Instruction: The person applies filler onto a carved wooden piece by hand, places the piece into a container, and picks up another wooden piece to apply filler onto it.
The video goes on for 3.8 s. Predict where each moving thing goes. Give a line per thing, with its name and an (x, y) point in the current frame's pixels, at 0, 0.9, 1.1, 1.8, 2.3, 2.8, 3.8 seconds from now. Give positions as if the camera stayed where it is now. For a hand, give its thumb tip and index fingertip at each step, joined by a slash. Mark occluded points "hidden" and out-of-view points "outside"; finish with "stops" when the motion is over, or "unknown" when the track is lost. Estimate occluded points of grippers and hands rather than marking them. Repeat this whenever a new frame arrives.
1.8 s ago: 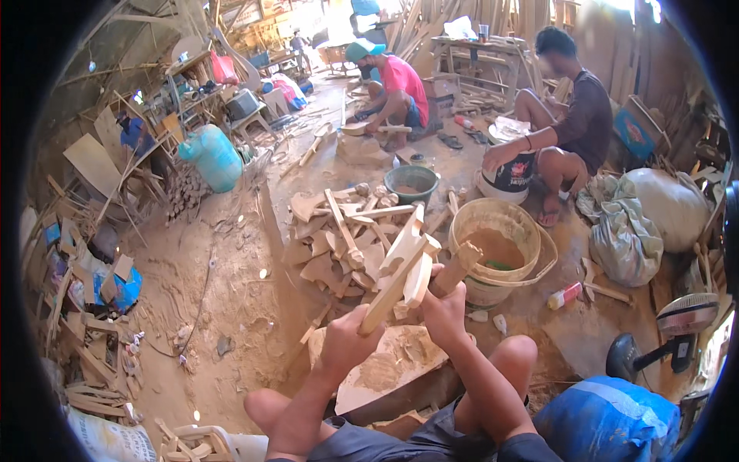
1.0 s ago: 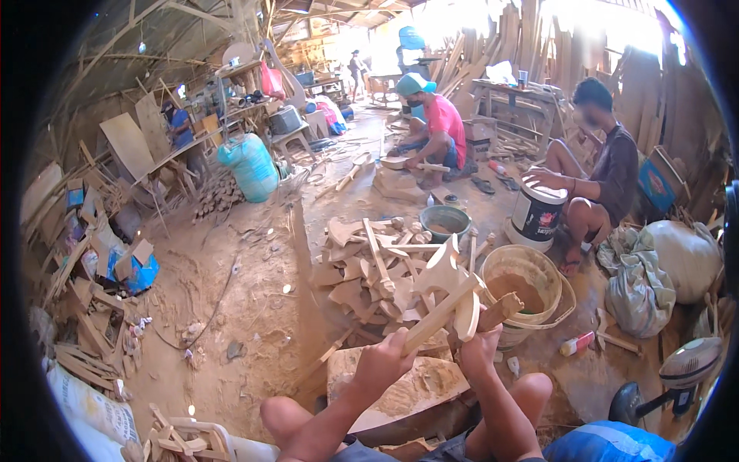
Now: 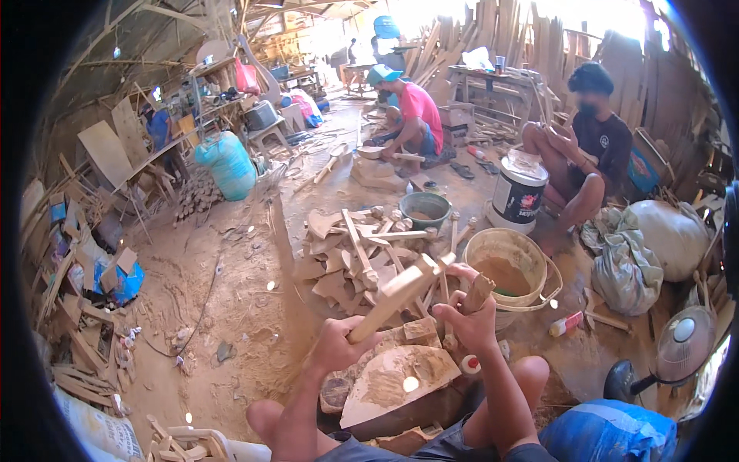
carved wooden axe: (396, 295) (328, 321) (318, 303) (314, 304) (317, 304) (315, 304) (326, 308)
flat wooden filler spatula: (477, 296) (417, 341) (405, 339) (363, 373) (368, 374) stops
left hand: (378, 333)/(371, 331) (316, 295)/(327, 304) (319, 290)/(325, 299) (323, 291)/(322, 306) (327, 291)/(328, 306) (330, 297)/(327, 314) (341, 295)/(337, 311)
right hand: (435, 310)/(452, 273) (389, 354)/(387, 339) (398, 355)/(390, 323) (365, 385)/(355, 358) (378, 386)/(358, 360) (386, 380)/(362, 358) (393, 385)/(366, 361)

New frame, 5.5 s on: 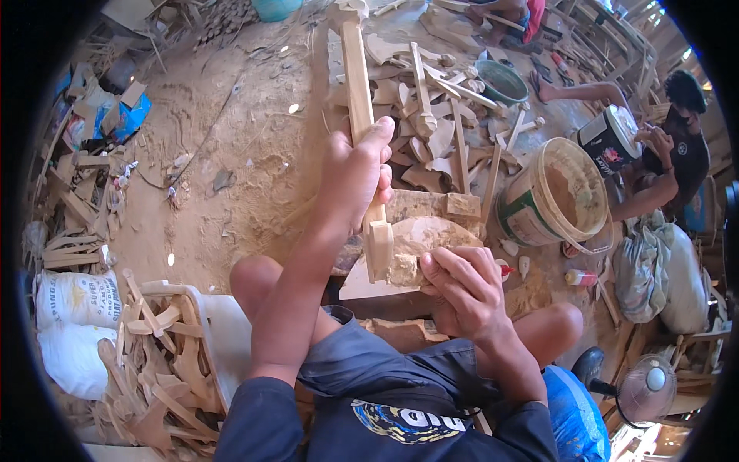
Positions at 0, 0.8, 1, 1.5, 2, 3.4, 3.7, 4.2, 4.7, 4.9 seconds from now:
carved wooden axe: (365, 144) (352, 142) (381, 152) (393, 157) (415, 173) (427, 208) (411, 195) (365, 142) (479, 266) (471, 266)
flat wooden filler spatula: (418, 271) (453, 250) (437, 261) (432, 256) (461, 252) (467, 263) (469, 257) (517, 204) (563, 216) (536, 211)
left hand: (390, 120)/(377, 136) (377, 114)/(364, 132) (404, 127)/(388, 156) (423, 147)/(411, 165) (444, 168)/(433, 179) (453, 211)/(434, 205) (441, 191)/(423, 192) (364, 137)/(345, 110) (470, 295)/(496, 286) (455, 292)/(479, 292)
right hand: (438, 294)/(427, 258) (458, 268)/(456, 244) (441, 263)/(438, 244) (450, 280)/(433, 253) (450, 279)/(439, 256) (436, 298)/(426, 277) (451, 275)/(448, 260) (508, 225)/(517, 196) (533, 206)/(531, 186) (506, 209)/(512, 187)

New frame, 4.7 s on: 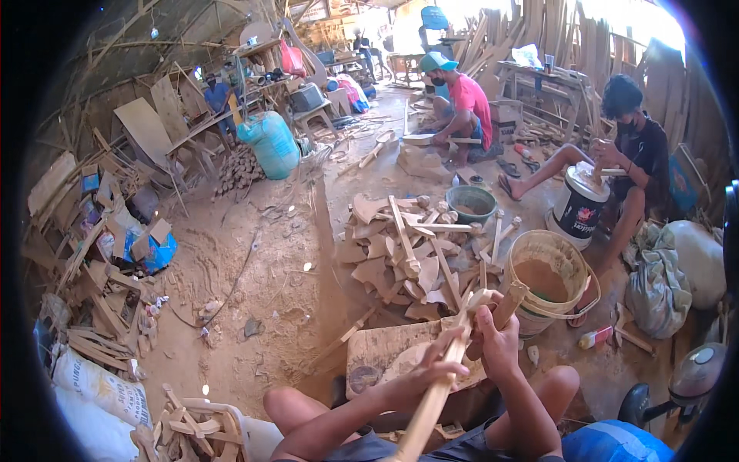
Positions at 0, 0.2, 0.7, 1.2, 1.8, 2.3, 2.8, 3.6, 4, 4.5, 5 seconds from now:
carved wooden axe: (448, 364) (445, 366) (414, 350) (417, 358) (414, 358) (414, 351) (411, 347) (414, 349) (412, 342) (410, 340) (417, 324)
flat wooden filler spatula: (508, 305) (485, 311) (466, 307) (446, 316) (457, 319) (462, 320) (463, 319) (465, 317) (455, 328) (456, 326) (506, 317)
left hand: (451, 387)/(461, 373) (442, 389)/(455, 382) (415, 329)/(426, 336) (426, 342)/(436, 350) (422, 343)/(427, 360) (425, 343)/(426, 356) (422, 339)/(423, 351) (420, 341)/(423, 342) (416, 339)/(420, 337) (414, 338)/(416, 341) (417, 344)/(414, 319)
right hand: (477, 309)/(479, 294) (459, 319)/(463, 301) (458, 329)/(466, 292) (448, 333)/(449, 306) (474, 334)/(467, 305) (477, 341)/(467, 313) (475, 341)/(468, 314) (480, 337)/(473, 311) (476, 344)/(467, 323) (477, 341)/(468, 323) (472, 331)/(485, 298)

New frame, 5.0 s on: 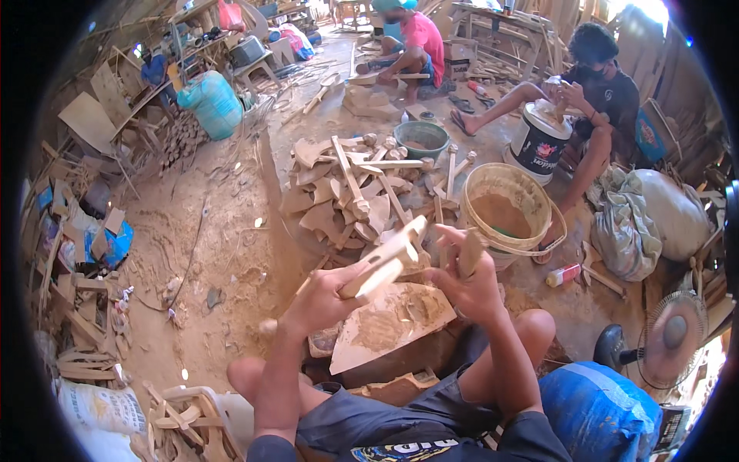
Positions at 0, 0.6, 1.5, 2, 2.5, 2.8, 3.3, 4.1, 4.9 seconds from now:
carved wooden axe: (369, 268) (357, 240) (274, 258) (260, 261) (262, 260) (259, 261) (253, 263) (288, 266) (267, 267)
flat wooden filler spatula: (469, 254) (452, 272) (372, 300) (370, 312) (373, 321) (366, 324) (382, 311) (373, 315) (371, 315)
left hand: (372, 290)/(366, 262) (335, 251)/(336, 257) (280, 235)/(280, 254) (274, 240)/(275, 262) (267, 239)/(267, 257) (270, 241)/(269, 257) (265, 241)/(263, 258) (296, 245)/(296, 263) (272, 244)/(274, 264)
right hand: (432, 272)/(442, 234) (403, 279)/(413, 255) (373, 319)/(372, 277) (392, 329)/(374, 293) (380, 311)/(385, 336) (369, 316)/(379, 341) (384, 323)/(392, 325) (370, 333)/(375, 292) (387, 333)/(377, 297)

